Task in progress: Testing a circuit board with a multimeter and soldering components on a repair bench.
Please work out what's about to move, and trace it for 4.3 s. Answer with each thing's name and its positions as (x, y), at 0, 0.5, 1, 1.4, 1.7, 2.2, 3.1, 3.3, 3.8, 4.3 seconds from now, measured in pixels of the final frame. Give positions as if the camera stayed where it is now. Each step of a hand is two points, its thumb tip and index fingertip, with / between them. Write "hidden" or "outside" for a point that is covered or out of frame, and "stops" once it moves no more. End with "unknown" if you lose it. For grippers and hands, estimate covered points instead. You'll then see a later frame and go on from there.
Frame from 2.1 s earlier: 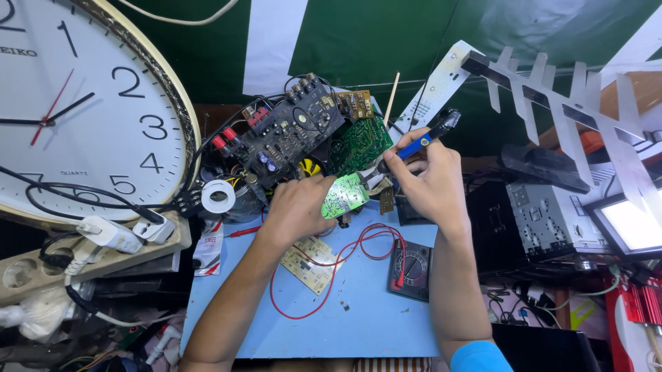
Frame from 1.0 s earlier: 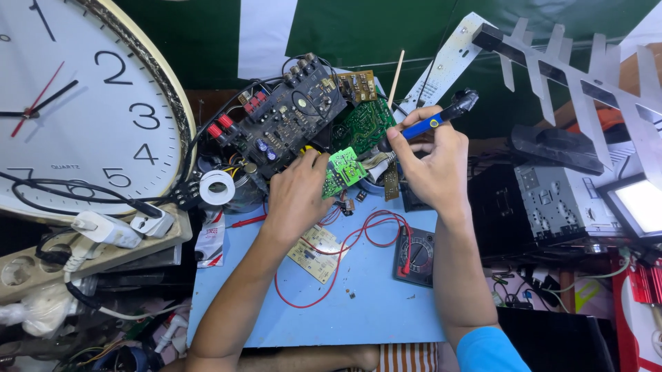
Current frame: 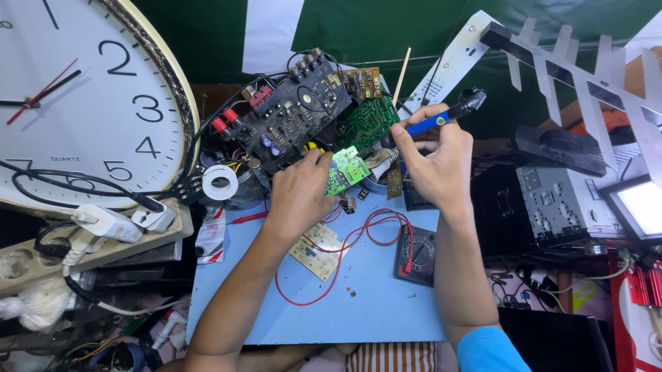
blue soldering iron: (422, 127) (418, 129) (415, 130) (415, 131) (415, 131) (454, 125) (462, 120) (448, 125) (437, 129) (452, 127)
left hand: (330, 202)/(327, 158) (329, 203)/(325, 158) (330, 202)/(326, 156) (328, 200)/(325, 152) (327, 201)/(326, 151) (322, 183)/(346, 129) (323, 185)/(338, 138) (323, 185)/(333, 148) (325, 186)/(332, 150) (325, 190)/(334, 150)
right hand: (394, 126)/(410, 125) (391, 129)/(407, 126) (387, 130)/(402, 129) (382, 132)/(400, 133) (385, 133)/(403, 131) (430, 116)/(444, 115) (439, 110)/(451, 111) (423, 120)/(433, 121) (411, 124)/(419, 127) (425, 122)/(433, 125)

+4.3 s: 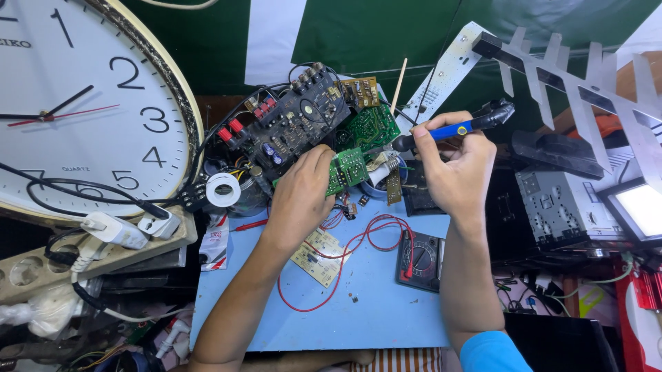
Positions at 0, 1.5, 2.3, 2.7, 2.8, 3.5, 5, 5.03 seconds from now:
blue soldering iron: (445, 132) (426, 132) (420, 135) (422, 133) (423, 133) (423, 133) (417, 138) (417, 138)
right hand: (419, 128)/(427, 130) (408, 129)/(413, 132) (407, 132)/(413, 129) (407, 133)/(415, 130) (407, 133)/(416, 130) (407, 134)/(415, 131) (396, 137)/(410, 136) (396, 137)/(409, 136)

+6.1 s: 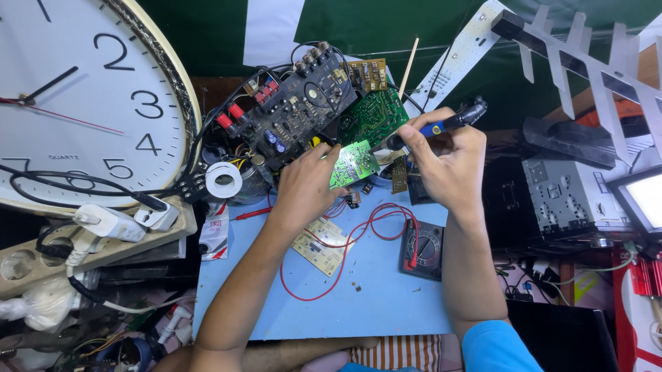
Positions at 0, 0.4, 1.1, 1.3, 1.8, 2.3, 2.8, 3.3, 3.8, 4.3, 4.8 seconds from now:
right hand: (403, 124)/(410, 133) (391, 129)/(402, 136) (401, 129)/(407, 131) (396, 135)/(401, 137) (418, 120)/(410, 131) (418, 118)/(409, 134) (420, 117)/(408, 140) (419, 116)/(412, 125) (416, 117)/(410, 126) stops

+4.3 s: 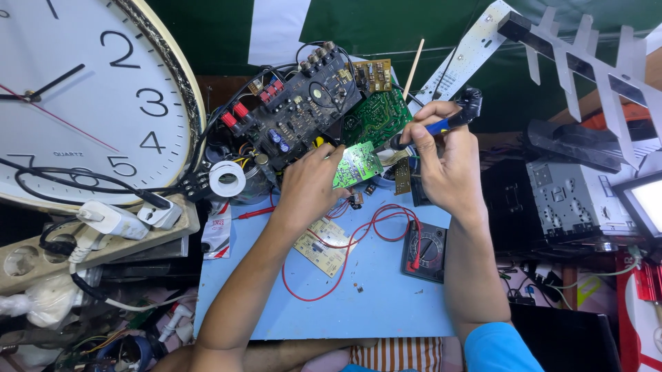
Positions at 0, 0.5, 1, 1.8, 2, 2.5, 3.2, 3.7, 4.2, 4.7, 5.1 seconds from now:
left hand: (343, 195)/(341, 149) (343, 196)/(341, 149) (343, 194)/(340, 149) (343, 196)/(339, 150) (342, 195)/(339, 151) (343, 197)/(340, 151) (345, 196)/(340, 152) (346, 199)/(339, 153) (344, 197)/(340, 147) (341, 194)/(335, 163) (329, 187)/(327, 184)
right hand: (417, 119)/(411, 130) (419, 120)/(415, 128) (409, 123)/(414, 120) (418, 119)/(419, 117) (419, 120)/(419, 118) (419, 117)/(416, 122) (417, 119)/(410, 133) (425, 118)/(425, 116) (418, 118)/(421, 115) (411, 121)/(415, 117) (409, 120)/(413, 117)

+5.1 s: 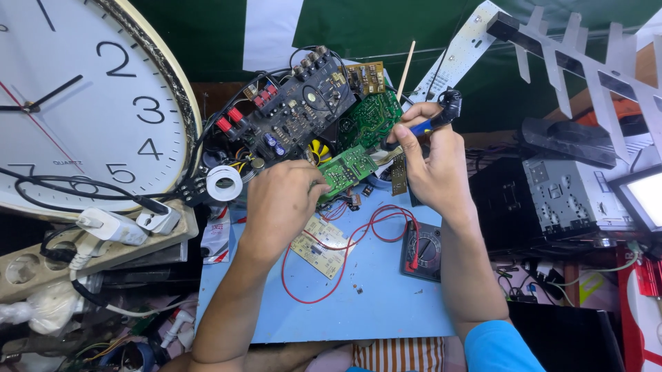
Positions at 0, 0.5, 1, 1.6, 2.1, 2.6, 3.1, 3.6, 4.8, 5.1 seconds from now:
blue soldering iron: (419, 129) (418, 129) (419, 128) (425, 128) (438, 116) (439, 114) (439, 117) (436, 123) (440, 124) (443, 122)
left hand: (324, 188)/(323, 186) (306, 214)/(288, 191) (308, 217)/(292, 193) (311, 215)/(292, 183) (315, 209)/(305, 169) (311, 210)/(304, 166) (317, 208)/(303, 171) (315, 204)/(305, 170) stops
right hand: (401, 121)/(405, 117) (402, 121)/(406, 118) (402, 121)/(406, 117) (411, 116)/(407, 120) (418, 113)/(431, 107) (418, 112)/(430, 109) (417, 114)/(429, 112) (417, 122)/(429, 114) (423, 127)/(438, 114) (424, 125)/(437, 115)

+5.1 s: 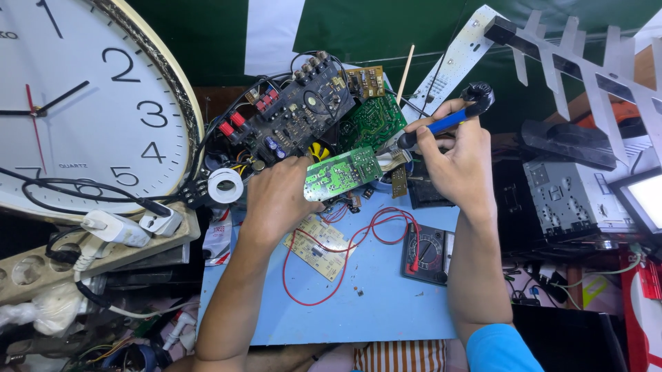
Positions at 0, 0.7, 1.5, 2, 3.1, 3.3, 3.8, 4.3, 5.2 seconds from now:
blue soldering iron: (441, 125) (430, 123) (425, 125) (426, 129) (429, 132) (428, 130) (423, 130) (425, 123) (426, 121)
right hand: (422, 128)/(435, 118) (410, 128)/(419, 126) (403, 127)/(414, 126) (395, 135)/(409, 132) (401, 139)/(410, 133) (401, 137)/(412, 132) (398, 139)/(405, 132) (399, 131)/(420, 113) (397, 129)/(417, 113)

